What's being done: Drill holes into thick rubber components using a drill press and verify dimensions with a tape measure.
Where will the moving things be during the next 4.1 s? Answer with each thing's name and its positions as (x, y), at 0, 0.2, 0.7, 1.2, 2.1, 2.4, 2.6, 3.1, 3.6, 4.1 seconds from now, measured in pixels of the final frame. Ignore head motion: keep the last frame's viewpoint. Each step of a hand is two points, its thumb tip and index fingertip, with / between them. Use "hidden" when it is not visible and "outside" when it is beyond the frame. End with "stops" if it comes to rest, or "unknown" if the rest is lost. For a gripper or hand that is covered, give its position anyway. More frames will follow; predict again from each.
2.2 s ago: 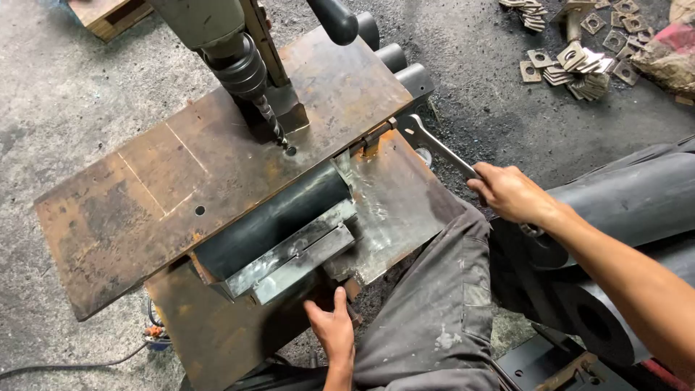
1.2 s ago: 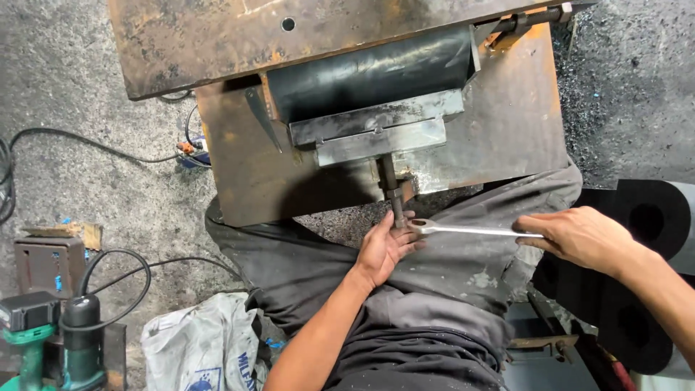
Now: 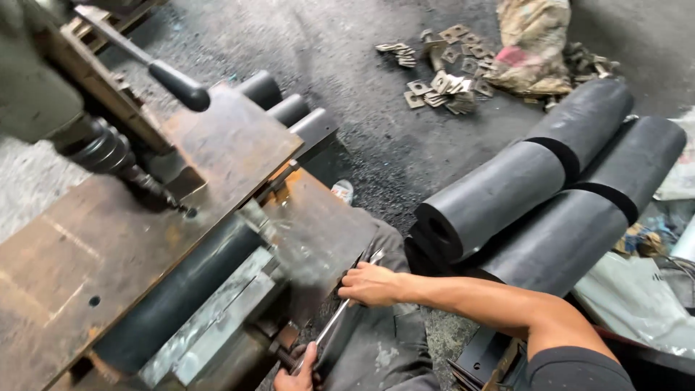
silver combination wrench: (345, 302) (348, 301) (354, 304) (358, 302) (340, 290) (337, 302) (298, 333) outside outside (356, 326)
long dark clamping bolt: (277, 348) (272, 346) (283, 354) (280, 349) (286, 319) (289, 318) (291, 318) (295, 317) (284, 331) (290, 331)
left hand: (315, 348)/(310, 350) (309, 347)/(309, 350) (320, 357)/(319, 360) (322, 357)/(321, 357) (296, 337)/(320, 344) (288, 334)/(315, 337) (276, 348)/(309, 343) (284, 332)/(318, 326) (298, 346)/(313, 334) (290, 357)/(315, 333)
right hand: (352, 307)/(350, 298) (356, 307)/(354, 293) (378, 289)/(379, 269) (384, 289)/(391, 275) (372, 259)/(366, 291) (369, 284)/(363, 318) (325, 359)/(326, 367) unknown

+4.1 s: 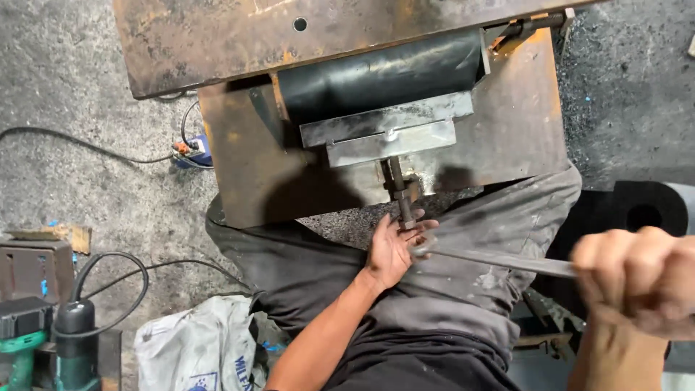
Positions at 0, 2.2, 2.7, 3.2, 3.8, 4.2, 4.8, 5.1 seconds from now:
silver combination wrench: (538, 265) (527, 234) (509, 224) (501, 216) (478, 223) (487, 230) (478, 223) (470, 282)
long dark clamping bolt: (401, 193) (379, 185) (438, 212) (423, 207) (410, 201) (384, 211) (384, 203) (391, 204)
left hand: (386, 213)/(421, 213) (339, 189)/(359, 189) unknown
right hand: (686, 292)/(647, 306) (635, 211)/(598, 214) (607, 206)/(580, 209) (576, 195)/(561, 201) (572, 211)/(562, 219) (586, 216)/(568, 225) (560, 197)/(559, 204) (510, 321)/(538, 322)

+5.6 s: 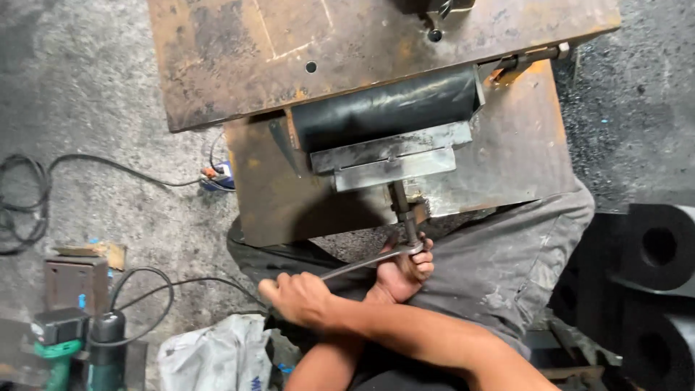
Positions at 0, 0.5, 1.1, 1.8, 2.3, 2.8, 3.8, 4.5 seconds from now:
silver combination wrench: (342, 270) (486, 252) (527, 228) (525, 239) (496, 279) (350, 290) (525, 233) (368, 294)
left hand: (394, 234)/(419, 235) (384, 230)/(418, 227) (393, 228)/(420, 222) (398, 229)/(421, 220) (406, 230)/(430, 223) (416, 234)/(441, 237) (400, 229)/(429, 224) (399, 234)/(428, 231)
right hand: (277, 305)/(272, 297) (546, 246)/(535, 246) (650, 201)/(630, 217) (644, 223)/(621, 243) (597, 299)/(583, 310) (288, 333)/(276, 320) (653, 206)/(613, 217) (325, 348)/(320, 339)

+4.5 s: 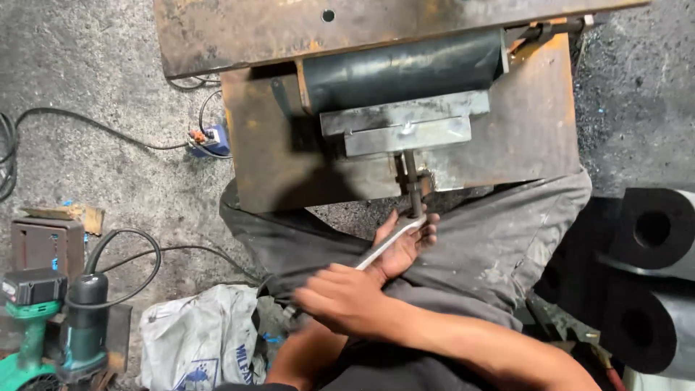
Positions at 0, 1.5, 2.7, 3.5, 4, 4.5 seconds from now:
silver combination wrench: (364, 263) (523, 232) (592, 209) (512, 227) stops
left hand: (396, 210)/(425, 209) (393, 204)/(428, 203) (435, 220)/(427, 227) (404, 212)/(422, 218) (407, 219)/(414, 226) (408, 215)/(424, 221)
right hand: (315, 313)/(310, 303) (642, 224)/(607, 234) (679, 252)/(640, 238) (517, 253)/(530, 241) (504, 247)/(521, 233) (499, 249)/(518, 236)

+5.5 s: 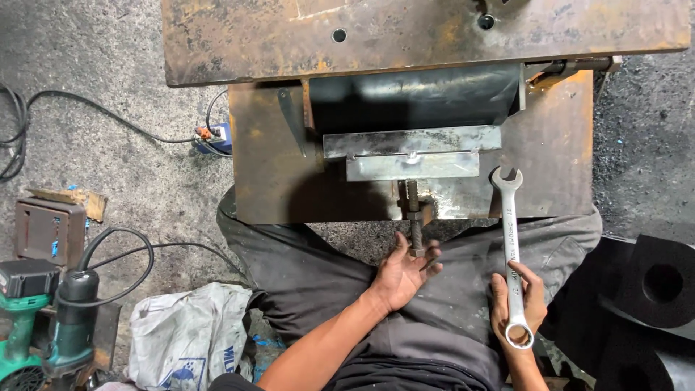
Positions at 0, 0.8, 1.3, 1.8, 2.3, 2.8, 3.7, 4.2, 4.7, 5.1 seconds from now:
silver combination wrench: (511, 253) (511, 250) (510, 252) (512, 257) (520, 260) (515, 256) (513, 252) (525, 255) (490, 250) (499, 240)
welded silver metal clamp block: (413, 153) (413, 153) (413, 153) (413, 153) (420, 157) (404, 159) (153, 33) outside stops
long dark clamping bolt: (415, 218) (412, 218) (411, 220) (419, 230) (419, 230) (419, 230) (419, 230) (419, 230) (404, 212) (398, 215)
left hand: (400, 236)/(423, 241) (399, 238)/(422, 241) (399, 240)/(419, 244) (398, 219)/(380, 190) (403, 188)/(408, 126) (392, 195)/(393, 140) (146, 20)/(64, 7) (238, 43)/(215, 26) (413, 238)/(386, 211) (413, 242)/(397, 219)
right hand: (495, 276)/(516, 264) (496, 275)/(516, 263) (496, 274)/(516, 263) (498, 277)/(518, 267) (504, 280)/(525, 269) (499, 279)/(520, 266) (501, 272)/(519, 265) (538, 326)/(525, 263) (480, 294)/(481, 267) (496, 269)/(493, 250)

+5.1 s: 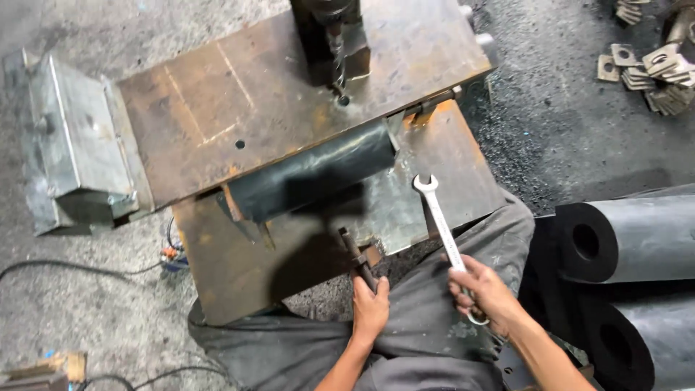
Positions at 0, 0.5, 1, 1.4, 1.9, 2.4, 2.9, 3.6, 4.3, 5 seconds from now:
silver combination wrench: (448, 244) (528, 149) (521, 141) (510, 147) (494, 158) (484, 158) (504, 163) (541, 125) (546, 114) (513, 144)
long dark clamping bolt: (358, 258) (357, 265) (356, 267) (378, 275) (378, 275) (378, 275) (378, 275) (378, 275) (378, 275) hidden
dark hex-head stop bolt: (430, 102) (430, 102) (431, 103) (437, 100) (443, 103) (439, 108) (451, 104) (459, 92) (466, 93) (449, 101)
left hand: (383, 276)/(363, 261) (377, 271)/(378, 275) (378, 276)/(369, 278) (362, 231)/(351, 218) (422, 146)/(436, 119) (420, 146)/(427, 121) (421, 148)/(428, 127) (416, 154)/(423, 131) (418, 152)/(426, 128) (417, 147)/(422, 123)
right hand: (455, 270)/(450, 254) (544, 169)/(541, 157) (536, 159)/(532, 146) (521, 169)/(520, 156) (500, 180)/(507, 179) (495, 174)/(498, 169) (515, 178)/(518, 179) (543, 124)/(551, 131) (545, 114)/(548, 120) (510, 147)/(522, 155)

